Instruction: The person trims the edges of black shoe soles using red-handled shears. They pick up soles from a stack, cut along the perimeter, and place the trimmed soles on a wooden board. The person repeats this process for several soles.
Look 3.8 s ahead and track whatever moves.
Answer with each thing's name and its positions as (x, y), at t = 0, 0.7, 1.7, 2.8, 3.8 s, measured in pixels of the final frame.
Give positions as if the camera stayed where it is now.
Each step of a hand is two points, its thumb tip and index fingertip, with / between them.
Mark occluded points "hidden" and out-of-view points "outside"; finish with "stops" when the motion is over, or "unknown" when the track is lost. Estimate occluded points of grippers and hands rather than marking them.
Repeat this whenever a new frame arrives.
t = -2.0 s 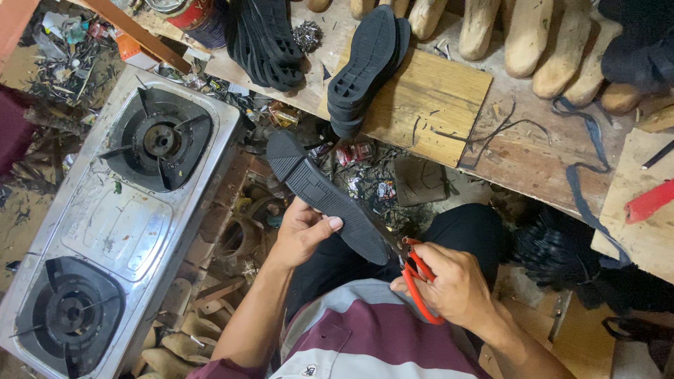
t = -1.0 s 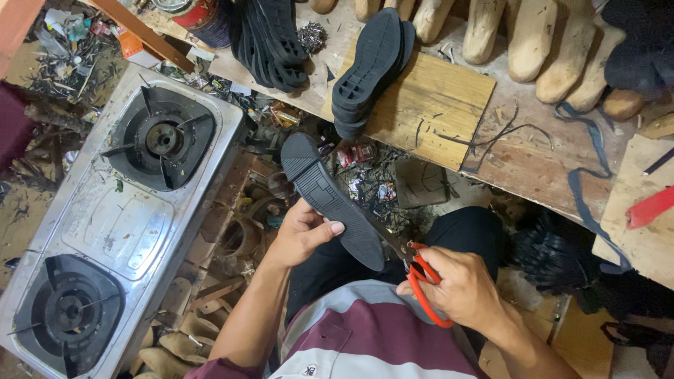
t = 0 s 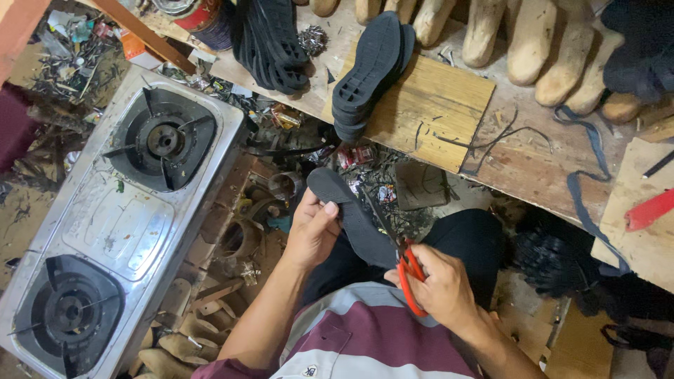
red-handled shears: (402, 253) (400, 253) (399, 261) (399, 269) (400, 268)
black shoe sole: (354, 218) (355, 224) (350, 234) (346, 227) (357, 233)
left hand: (331, 206)/(336, 182) (339, 212)/(343, 193) (349, 227)/(348, 190) (343, 224)/(341, 192) (352, 230)/(353, 195)
right hand: (384, 277)/(403, 259) (384, 273)/(404, 265) (390, 276)/(401, 270) (386, 289)/(402, 267) (382, 287)/(392, 276)

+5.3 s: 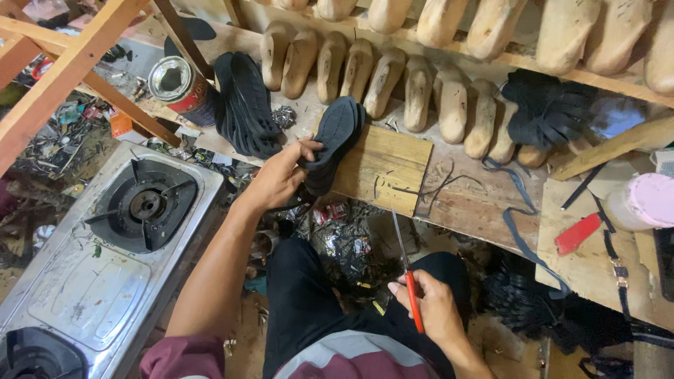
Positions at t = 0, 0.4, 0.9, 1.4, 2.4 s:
red-handled shears: (408, 274) (398, 280) (401, 294) (428, 287) (385, 285)
stack of black soles: (329, 156) (329, 156) (335, 148) (349, 184) (321, 308)
left hand: (299, 175)/(307, 158) (313, 122)/(315, 116) (350, 140)/(339, 147) (350, 185)/(334, 157) (310, 323)/(299, 291)
right hand: (392, 286)/(401, 284) (384, 297)/(396, 293) (385, 310)/(396, 311) (409, 299)/(419, 293) (371, 293)/(366, 274)

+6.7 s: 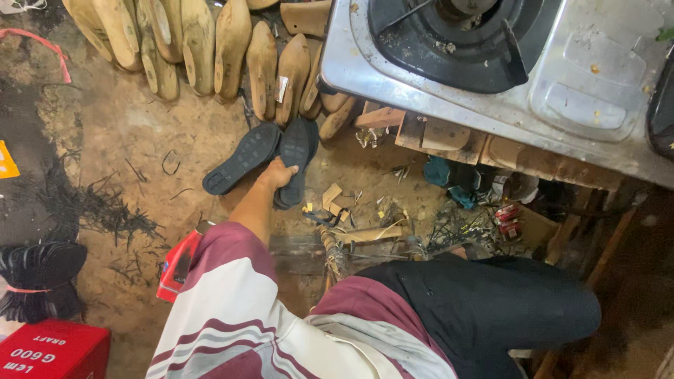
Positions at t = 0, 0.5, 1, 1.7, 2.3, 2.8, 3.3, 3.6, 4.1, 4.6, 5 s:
small stack of black soles: (242, 159) (248, 157) (258, 160) (277, 183) hidden hidden hidden hidden hidden hidden hidden
left hand: (314, 158)/(283, 142) (238, 137)/(225, 140) (237, 156)/(261, 168) (279, 189)/(262, 187) (478, 255)/(482, 235) outside outside outside outside outside outside

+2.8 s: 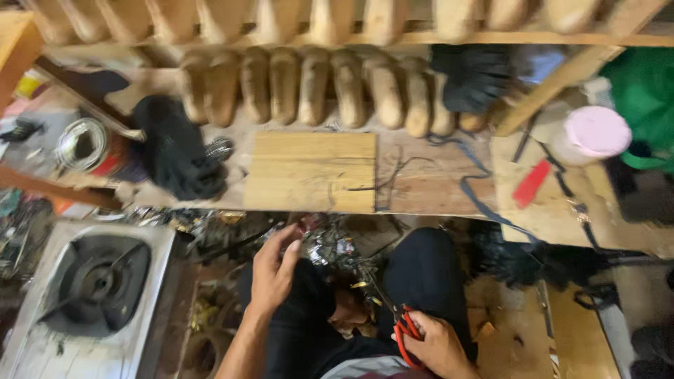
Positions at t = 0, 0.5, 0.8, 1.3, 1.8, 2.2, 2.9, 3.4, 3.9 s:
red-handled shears: (400, 319) (420, 320) (417, 316) (411, 310) (407, 314) (471, 271) (415, 225) (379, 297) (381, 302)
bundle of black soles: (472, 78) (472, 78) (471, 93) (481, 105) (476, 112) (413, 152) (306, 227) (321, 229) (331, 235)
left hand: (295, 244)/(293, 228) (451, 67)/(437, 63) (470, 51)/(451, 51) (478, 57)/(452, 75) (481, 71)/(450, 59) (393, 145)/(404, 128) (299, 213)/(326, 196) (302, 214)/(332, 205) (309, 221)/(332, 206)
right hand: (398, 335)/(402, 321) (399, 314)/(407, 308) (402, 304)/(408, 298) (393, 302)/(398, 295) (398, 315)/(404, 310) (460, 278)/(468, 277) (407, 239)/(417, 232) (393, 304)/(377, 318) (389, 310)/(374, 317)

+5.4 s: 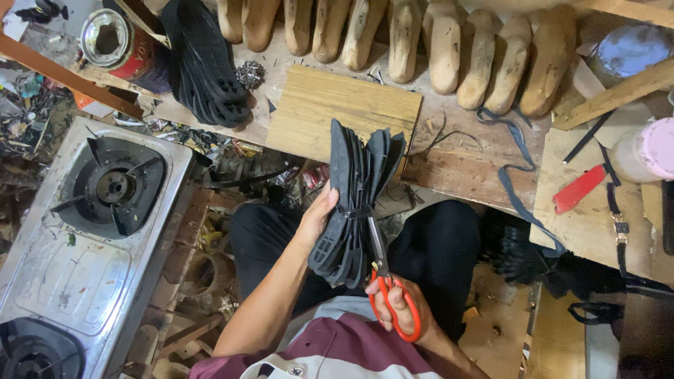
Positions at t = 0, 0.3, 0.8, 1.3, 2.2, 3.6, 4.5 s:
red-handled shears: (383, 276) (387, 268) (393, 267) (440, 258) (434, 264) (508, 181) (508, 215)
bundle of black soles: (354, 208) (355, 200) (358, 205) (317, 128) (378, 126) stops
long blue-grey strap: (513, 169) (513, 169) (513, 169) (513, 169) (513, 169) (513, 169) (526, 182)
thin black rubber trimmings: (439, 139) (439, 139) (439, 139) (439, 139) (439, 139) (439, 139) (429, 164)
left hand: (337, 190)/(348, 167) (339, 192)/(343, 162) (348, 198)/(353, 171) (311, 111)/(315, 99) (359, 122)/(365, 107) (375, 249)/(382, 234) (436, 202)/(428, 175)
right hand: (398, 292)/(372, 291) (410, 282)/(374, 288) (421, 283)/(379, 290) (449, 270)/(420, 274) (423, 266)/(417, 274) (502, 193)/(514, 183) (485, 208)/(506, 214)

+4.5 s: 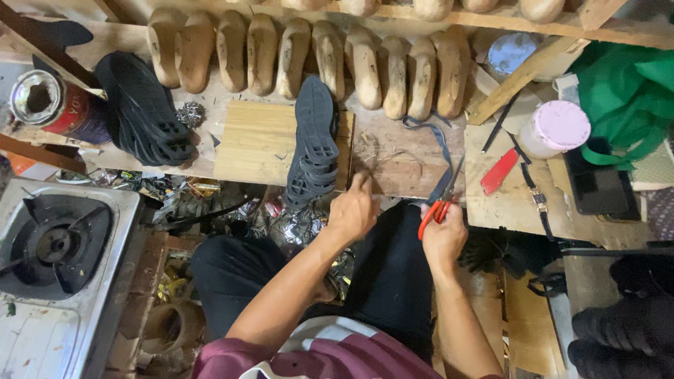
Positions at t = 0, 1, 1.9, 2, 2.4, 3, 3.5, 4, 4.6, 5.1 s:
red-handled shears: (442, 202) (364, 261) (351, 261) (351, 260) (358, 265) (368, 265) (367, 260) (364, 257) (367, 293) (351, 303)
bundle of black soles: (314, 143) (314, 143) (314, 136) (316, 135) (363, 141) (378, 146) (377, 156) stops
black shoe sole: hidden hidden hidden hidden hidden (375, 124) (373, 113) (336, 209) (289, 237) (257, 248)
long blue-grey strap: (444, 168) (393, 173) (393, 173) (393, 173) (393, 173) hidden hidden hidden hidden hidden
left hand: (380, 201)/(369, 179) (318, 243)/(318, 226) (323, 121)/(296, 122) (333, 128)/(312, 126) (367, 125)/(348, 109) (419, 158)/(403, 146) (373, 111)/(377, 97) (332, 222)/(320, 190) (299, 248)/(293, 232) (273, 267)/(264, 246)
right hand: (423, 199)/(440, 201) (354, 275)/(370, 272) (343, 272)/(358, 269) (344, 271)/(359, 269) (348, 275)/(365, 274) (358, 274)/(372, 275) (356, 269)/(372, 270) (355, 266)/(369, 267) (358, 309)/(362, 297) (346, 326)/(352, 305)

